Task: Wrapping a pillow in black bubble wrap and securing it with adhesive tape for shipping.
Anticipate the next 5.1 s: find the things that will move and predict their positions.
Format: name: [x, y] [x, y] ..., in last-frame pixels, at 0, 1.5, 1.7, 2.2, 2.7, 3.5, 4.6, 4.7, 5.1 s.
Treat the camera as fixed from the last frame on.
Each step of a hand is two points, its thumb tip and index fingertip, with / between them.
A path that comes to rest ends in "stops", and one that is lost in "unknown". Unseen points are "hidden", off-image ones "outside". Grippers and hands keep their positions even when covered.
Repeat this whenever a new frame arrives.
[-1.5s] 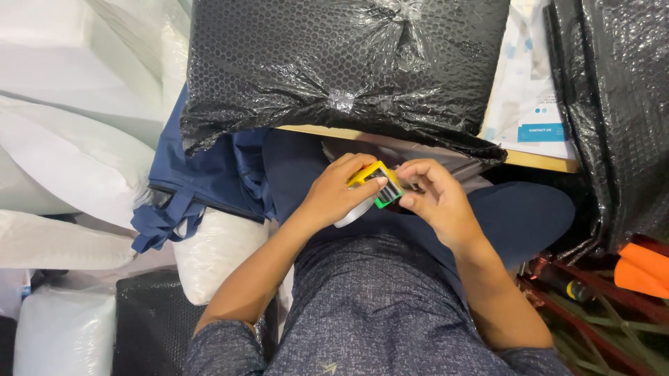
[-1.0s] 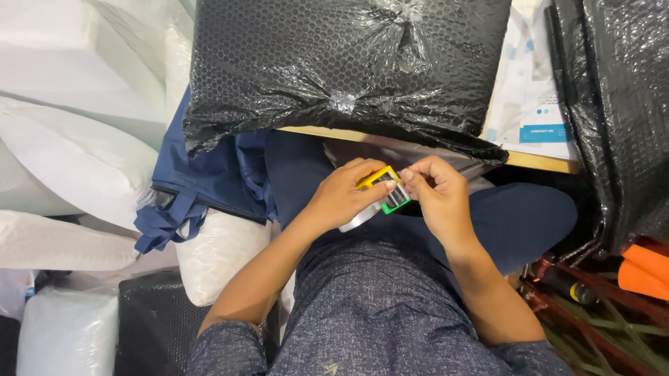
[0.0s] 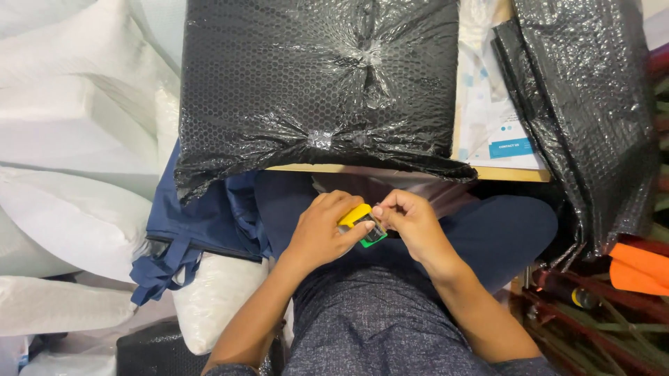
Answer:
yellow, green and red tape dispenser: [359, 223] [442, 229] [472, 221] [513, 150] [503, 144] [506, 150] stops
piece of clear adhesive tape: hidden hidden hidden hidden hidden [426, 213] [395, 197] [397, 208] [397, 220]
left hand: [370, 226]/[361, 205] [415, 202]/[450, 191] [437, 173]/[483, 178] [410, 207]/[425, 175] [367, 225]/[371, 204] [415, 214]/[415, 216] [378, 184]/[379, 181] [385, 195]/[386, 193] [395, 208]/[392, 212]
right hand: [371, 209]/[373, 212] [451, 242]/[440, 228] [483, 231]/[471, 223] [518, 155]/[510, 150] [510, 160]/[511, 149] [424, 219]/[424, 182] [422, 208]/[421, 210] [428, 203]/[419, 203] [409, 217]/[404, 224]

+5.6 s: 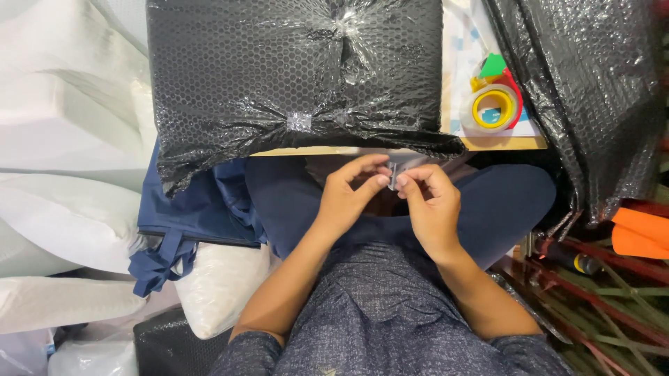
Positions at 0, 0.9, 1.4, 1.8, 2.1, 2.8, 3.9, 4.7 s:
piece of clear adhesive tape: [393, 178] [401, 180] [403, 177] [401, 177] [402, 178] [405, 178] [388, 175] [427, 176]
left hand: [391, 181]/[388, 161] [394, 196]/[397, 177] [405, 196]/[401, 170] [400, 192]/[398, 188] [401, 191]/[397, 188] [385, 175]/[395, 177] [378, 173]/[379, 171] [388, 182]/[378, 149]
right hand: [399, 175]/[401, 177] [408, 178]/[409, 181] [408, 176]/[411, 179] [403, 180]/[407, 182] [408, 179]/[407, 180] [413, 177]/[414, 177] [394, 180]/[406, 158] [436, 174]/[436, 174]

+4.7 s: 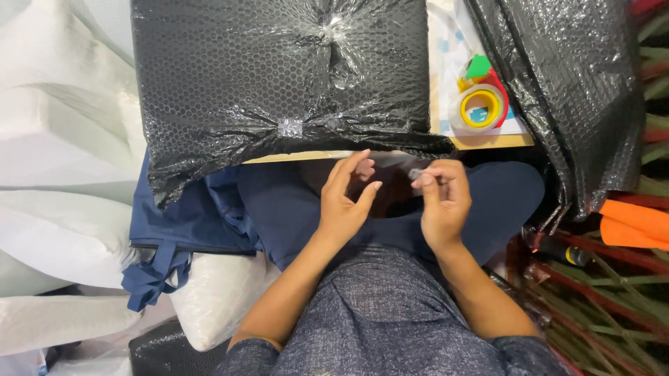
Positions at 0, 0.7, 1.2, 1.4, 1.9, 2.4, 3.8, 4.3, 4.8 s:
piece of clear adhesive tape: [417, 174] hidden hidden hidden hidden hidden hidden [427, 94] [408, 93]
left hand: [379, 181]/[367, 150] [402, 155]/[401, 122] [397, 136]/[393, 118] [395, 129]/[406, 105] [394, 125]/[401, 97] [402, 128]/[416, 105] [394, 127]/[405, 101] stops
right hand: [426, 172]/[426, 172] [440, 131]/[473, 116] [415, 105]/[448, 73] [411, 103]/[447, 73] [423, 113]/[460, 94] [416, 102]/[451, 84] [417, 101]/[452, 78] [425, 92]/[435, 86] [412, 100]/[410, 94]

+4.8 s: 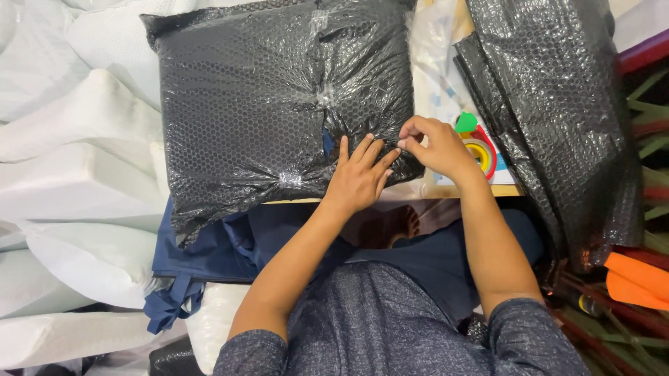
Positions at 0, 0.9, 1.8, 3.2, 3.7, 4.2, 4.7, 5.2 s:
pillow wrapped in black bubble wrap: [286, 106] [286, 106] [286, 106] [286, 106] [286, 106] [286, 106] [282, 94] [304, 82]
piece of clear adhesive tape: [402, 139] [392, 130] [393, 138] hidden hidden hidden [219, 135] [219, 135]
left hand: [390, 169]/[397, 149] [390, 169]/[396, 148] [389, 168]/[395, 148] [387, 166]/[393, 147] [391, 168]/[398, 147] [342, 161]/[352, 137] [189, 181]/[177, 179] [235, 196]/[216, 184]
right hand: [407, 145]/[405, 140] [405, 138]/[409, 131] [409, 136]/[422, 128] [382, 164]/[391, 130] [392, 168]/[396, 132] [393, 166]/[404, 133] [398, 142]/[422, 113] [416, 104]/[427, 76]

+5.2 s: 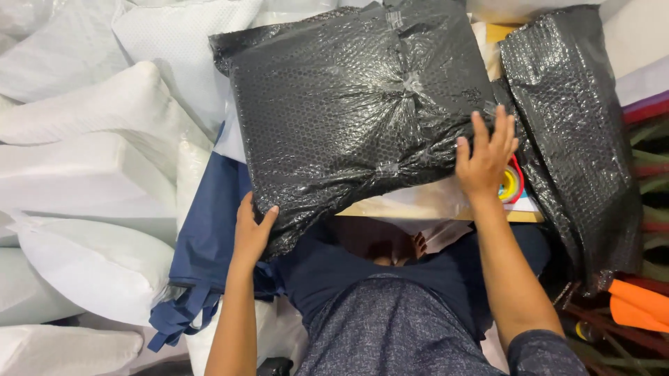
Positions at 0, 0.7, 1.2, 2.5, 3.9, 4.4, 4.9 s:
yellow, green and red tape dispenser: [509, 182] [509, 182] [509, 182] [526, 194] [358, 190] [359, 201] [356, 204]
pillow wrapped in black bubble wrap: [361, 104] [359, 107] [360, 97] [365, 112] [362, 121] stops
left hand: [276, 204]/[252, 191] [275, 241]/[273, 231] [256, 207]/[252, 205] [305, 213]/[295, 193] [370, 209]/[348, 160] [372, 221]/[347, 171] [370, 222]/[347, 174]
right hand: [459, 137]/[472, 114] [449, 155]/[461, 128] [467, 180]/[500, 154] [507, 199]/[555, 191] [366, 182]/[372, 157] [368, 195]/[374, 171] [374, 188]/[380, 189]

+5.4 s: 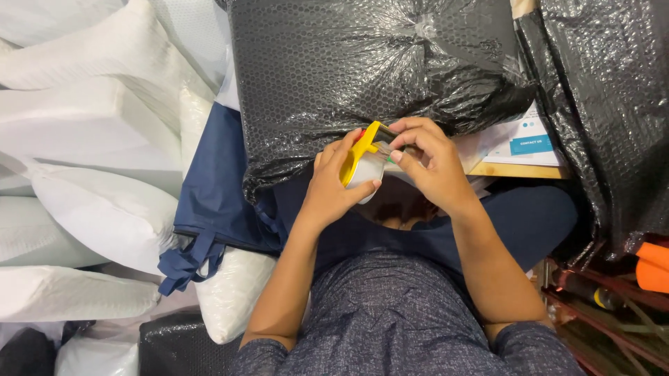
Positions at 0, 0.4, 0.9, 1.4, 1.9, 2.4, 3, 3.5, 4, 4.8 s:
yellow, green and red tape dispenser: [366, 162] [368, 169] [387, 166] [381, 186] [382, 193] [382, 197] [382, 199] [387, 200] [394, 201] [466, 208]
left hand: [380, 184]/[359, 129] [380, 194]/[362, 135] [393, 184]/[384, 134] [383, 180]/[382, 145] [386, 179]/[391, 160] [394, 190]/[398, 173] [394, 191]/[393, 178] [398, 201]/[393, 179] [406, 210]/[394, 184] [466, 184]/[482, 175]
right hand: [391, 152]/[393, 149] [389, 152]/[396, 153] [396, 156]/[406, 163] [411, 159]/[414, 164] [417, 161]/[420, 168] [411, 175]/[410, 174] [410, 173]/[411, 177] [406, 179]/[408, 181] [402, 189]/[406, 191] [469, 215]/[468, 213]

